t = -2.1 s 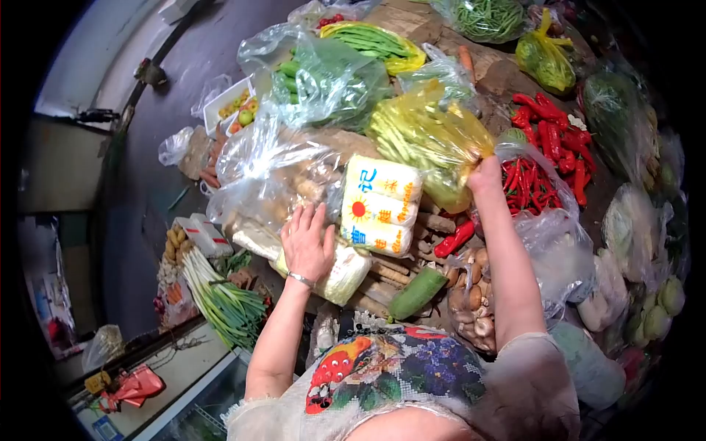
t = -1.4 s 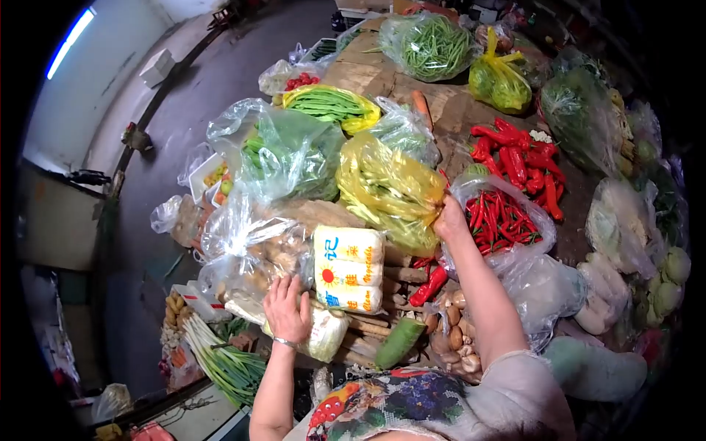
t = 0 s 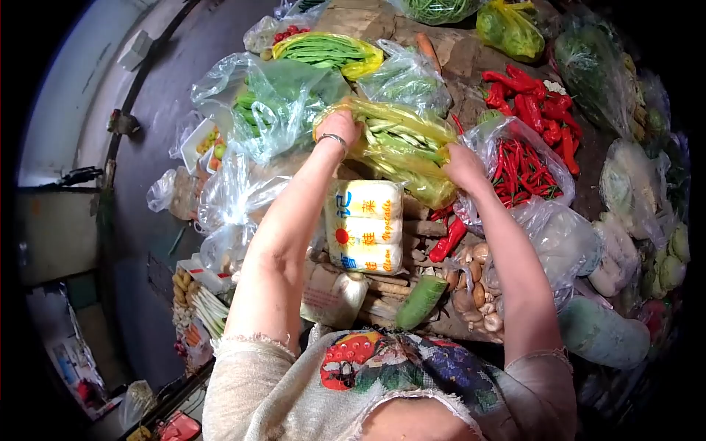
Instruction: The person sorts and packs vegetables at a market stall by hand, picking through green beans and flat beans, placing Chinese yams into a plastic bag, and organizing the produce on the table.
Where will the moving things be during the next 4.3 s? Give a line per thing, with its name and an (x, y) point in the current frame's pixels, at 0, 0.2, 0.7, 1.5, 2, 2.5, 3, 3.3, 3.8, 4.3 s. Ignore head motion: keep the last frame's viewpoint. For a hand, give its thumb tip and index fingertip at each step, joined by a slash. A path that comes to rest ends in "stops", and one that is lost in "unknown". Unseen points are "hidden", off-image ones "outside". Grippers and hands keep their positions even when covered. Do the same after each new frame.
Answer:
clear plastic bag of green gourds: (406, 79) (406, 79) (406, 79) (396, 83) (424, 66) (422, 67) (486, 108) (465, 260) (469, 265) (474, 290)
left hand: (362, 123)/(347, 116) (345, 132)/(343, 110) (357, 158)/(342, 148) (357, 155)/(344, 153) (355, 155)/(343, 147) (354, 156)/(342, 153) (355, 158)/(355, 138) (447, 236)/(454, 190) (414, 243)/(414, 233) (403, 271)/(404, 264)
right hand: (446, 162)/(450, 156) (455, 141)/(453, 141) (446, 145)/(442, 138) (412, 105)/(414, 87) (440, 53)/(441, 39) (441, 50)/(439, 41) (574, 59)/(552, 44) (525, 218)/(516, 208) (533, 225)/(530, 216) (527, 281)/(524, 271)

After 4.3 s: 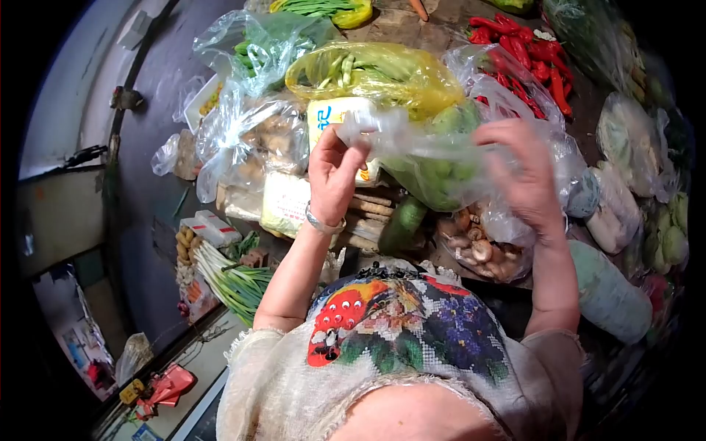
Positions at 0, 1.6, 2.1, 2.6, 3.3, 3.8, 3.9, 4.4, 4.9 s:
clear plastic bag of green gourds: (435, 159) (420, 150) (416, 155) (431, 158) (424, 153) (436, 147) (432, 148) (474, 157) (524, 13)
left hand: (363, 144)/(364, 139) (412, 194)/(419, 182) (402, 196)/(413, 180) (396, 203)/(414, 190) (396, 194)/(393, 147) (426, 197)/(440, 189) (433, 206)/(449, 197) (330, 174)/(319, 145) (332, 173)/(321, 146)
right hand: (492, 152)/(485, 137) (451, 149)/(443, 138) (447, 160)/(440, 146) (486, 132)/(481, 109) (521, 160)/(527, 135) (441, 215)/(435, 151) (433, 213)/(424, 163) (515, 112)/(495, 112) unknown

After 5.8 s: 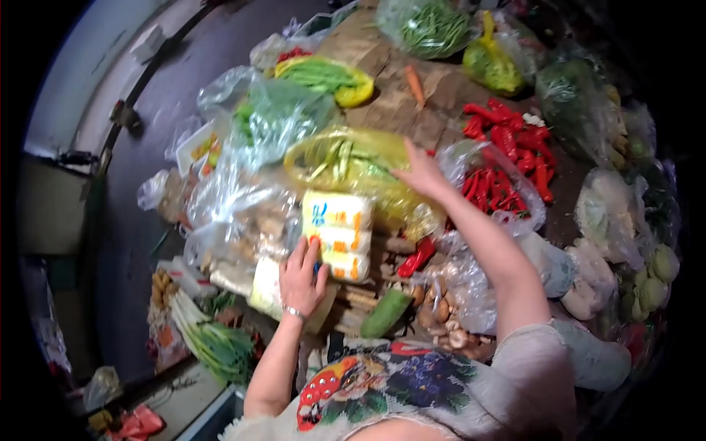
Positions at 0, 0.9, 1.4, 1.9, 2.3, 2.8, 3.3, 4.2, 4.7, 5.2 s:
yellow plastic bag of pale beans: (366, 170) (354, 164) (365, 138) (374, 138) (386, 144) (387, 140) (393, 135) (383, 142) (385, 142) (386, 137)
left hand: (325, 267)/(315, 241) (323, 265)/(314, 239) (322, 264)/(312, 237) (322, 264)/(313, 237) (323, 265)/(314, 237) (349, 179)/(353, 158) (369, 129)/(350, 108) (357, 105)/(365, 110) (348, 112)/(354, 111) (352, 149)/(353, 132)
right hand: (392, 170)/(409, 137) (389, 171)/(390, 146) (399, 127)/(396, 97) (398, 119)/(394, 98) (402, 189)/(389, 160) (394, 153)/(388, 132) (402, 109)/(409, 102) (414, 109)/(411, 106) (408, 121)/(409, 111) (398, 117)/(400, 106)

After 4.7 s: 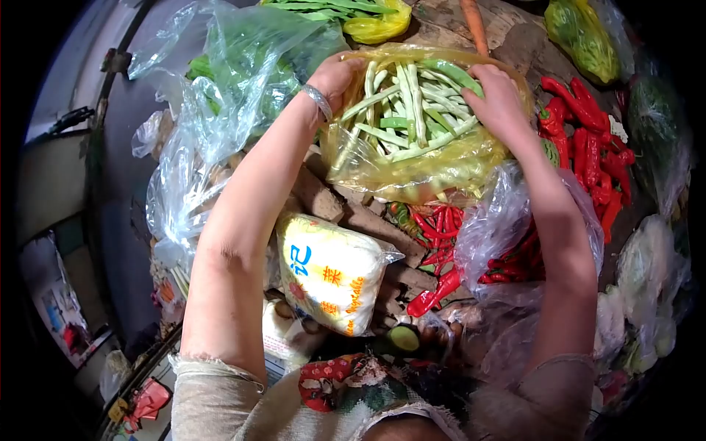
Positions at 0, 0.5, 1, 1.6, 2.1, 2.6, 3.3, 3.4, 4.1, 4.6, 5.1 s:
handful of pale beans: hidden hidden (434, 94) (363, 378) (349, 417) (339, 419) outside (336, 428) (316, 409) (316, 395) (334, 389)
left hand: (364, 57)/(375, 55) (358, 163)/(364, 124) (348, 292)/(357, 262) (353, 401)/(416, 330) outside/(382, 391) outside/(355, 409) outside (320, 437)/(314, 426) (333, 440)/(325, 414) (373, 437)/(372, 426) (374, 425)/(374, 413)
right hand: (466, 90)/(469, 72) (453, 86)/(459, 66) (453, 114)/(455, 87) (431, 402)/(401, 372) (400, 423)/(384, 409) (377, 419)/(374, 408) outside/(378, 437) (387, 429)/(376, 421) (383, 415)/(362, 406) (400, 385)/(379, 373) (405, 380)/(404, 382)

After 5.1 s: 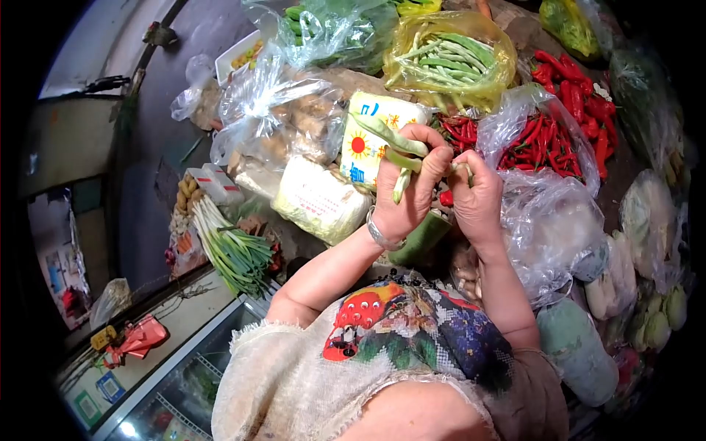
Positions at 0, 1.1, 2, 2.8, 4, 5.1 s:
handful of pale beans: (402, 152) (409, 167) (404, 54) hidden hidden hidden
bunch of flat green beans: (463, 51) (463, 51) (463, 51) (457, 52) (485, 38) (354, 123)
left hand: (442, 148)/(439, 145) (427, 186)/(433, 148) (413, 46)/(394, 25) (445, 70)/(444, 55) (460, 33)/(474, 28) (373, 116)/(376, 113)
right hand: (454, 166)/(453, 176) (443, 197)/(441, 178) (522, 81)/(514, 87) (482, 57)/(487, 54) (476, 50)/(475, 37) (480, 53)/(478, 52)

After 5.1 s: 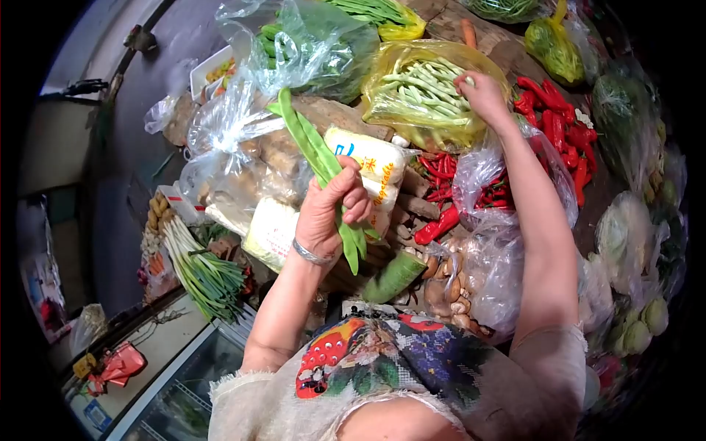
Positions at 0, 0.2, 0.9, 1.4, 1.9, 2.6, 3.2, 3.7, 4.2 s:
bunch of flat green beans: (329, 176) (321, 170) (324, 166) (374, 174) (403, 190) (340, 137) (323, 158) stops
single pale bean pod: hidden hidden hidden (423, 178) (445, 196) (358, 138) hidden hidden hidden
few pale bean pods: hidden hidden hidden hidden hidden hidden hidden (399, 88) (376, 78)
left hand: (350, 171)/(353, 165) (344, 165)/(346, 160) (348, 166)/(350, 162) (389, 157)/(388, 141) (429, 186)/(425, 161) (391, 153)/(398, 133) (350, 158)/(342, 138) (351, 164)/(344, 144) (351, 164)/(341, 144)
right hand: (464, 86)/(462, 84) (488, 124)/(484, 121) (461, 109)/(467, 103) (436, 216)/(439, 198) (457, 236)/(455, 230) (505, 192)/(499, 203) (457, 130)/(455, 131) (401, 98)/(404, 97) (387, 50)/(381, 51)

